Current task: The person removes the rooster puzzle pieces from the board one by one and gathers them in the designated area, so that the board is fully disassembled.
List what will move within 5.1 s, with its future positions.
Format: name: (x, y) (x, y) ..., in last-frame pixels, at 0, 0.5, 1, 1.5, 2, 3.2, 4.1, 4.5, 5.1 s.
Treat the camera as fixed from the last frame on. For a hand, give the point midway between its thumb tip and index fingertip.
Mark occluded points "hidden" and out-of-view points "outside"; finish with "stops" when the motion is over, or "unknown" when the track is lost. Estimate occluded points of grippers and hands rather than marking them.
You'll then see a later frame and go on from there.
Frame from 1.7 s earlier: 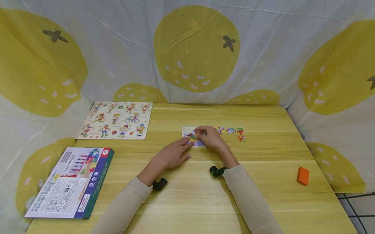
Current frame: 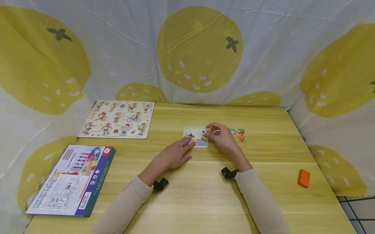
green and red puzzle piece: (204, 135) (222, 139) (232, 141) (232, 140) (232, 140) hidden (233, 140) stops
right hand: (202, 132) (220, 135) (230, 138) (230, 139) (231, 139) (221, 134) (194, 132) (190, 134) (188, 134)

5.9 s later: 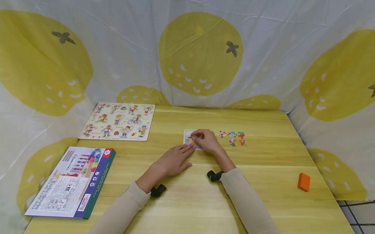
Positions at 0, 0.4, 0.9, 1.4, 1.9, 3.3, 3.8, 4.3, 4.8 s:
blue and yellow puzzle piece: (189, 137) (189, 137) (190, 136) (201, 136) (217, 138) (222, 141) hidden hidden hidden
right hand: (188, 137) (188, 137) (189, 135) (200, 136) (215, 138) (221, 140) (215, 139) (204, 140) (198, 141)

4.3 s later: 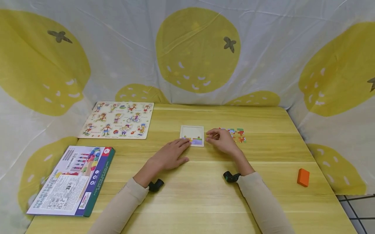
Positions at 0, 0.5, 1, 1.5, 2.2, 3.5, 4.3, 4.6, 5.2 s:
purple and green corner puzzle piece: (198, 142) (198, 142) (198, 141) (198, 141) (198, 141) (208, 139) (240, 145) (245, 150) (245, 150)
right hand: (203, 137) (197, 139) (196, 140) (195, 140) (195, 141) (205, 137) (238, 143) (244, 147) (244, 149)

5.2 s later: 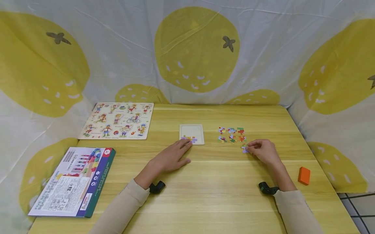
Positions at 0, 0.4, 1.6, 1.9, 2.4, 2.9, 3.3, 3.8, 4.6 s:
right hand: (245, 148) (245, 146) (208, 136) (202, 136) (193, 137) (190, 138) stops

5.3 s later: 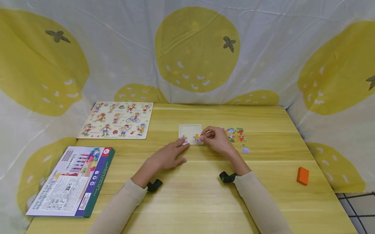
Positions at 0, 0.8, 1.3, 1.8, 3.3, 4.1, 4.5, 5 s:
orange and purple puzzle piece: (198, 138) (224, 142) (231, 146) (233, 149) stops
right hand: (198, 138) (222, 142) (231, 145) (233, 148) (199, 137) (183, 137) stops

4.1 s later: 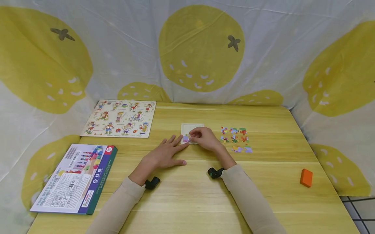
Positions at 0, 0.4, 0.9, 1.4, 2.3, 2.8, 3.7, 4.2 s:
lilac corner puzzle piece: (186, 138) (186, 138) (186, 138) (186, 138) (193, 137) (211, 140) (224, 149) (224, 149)
right hand: (186, 137) (184, 137) (184, 136) (184, 136) (191, 134) (209, 138) (222, 146) (222, 147)

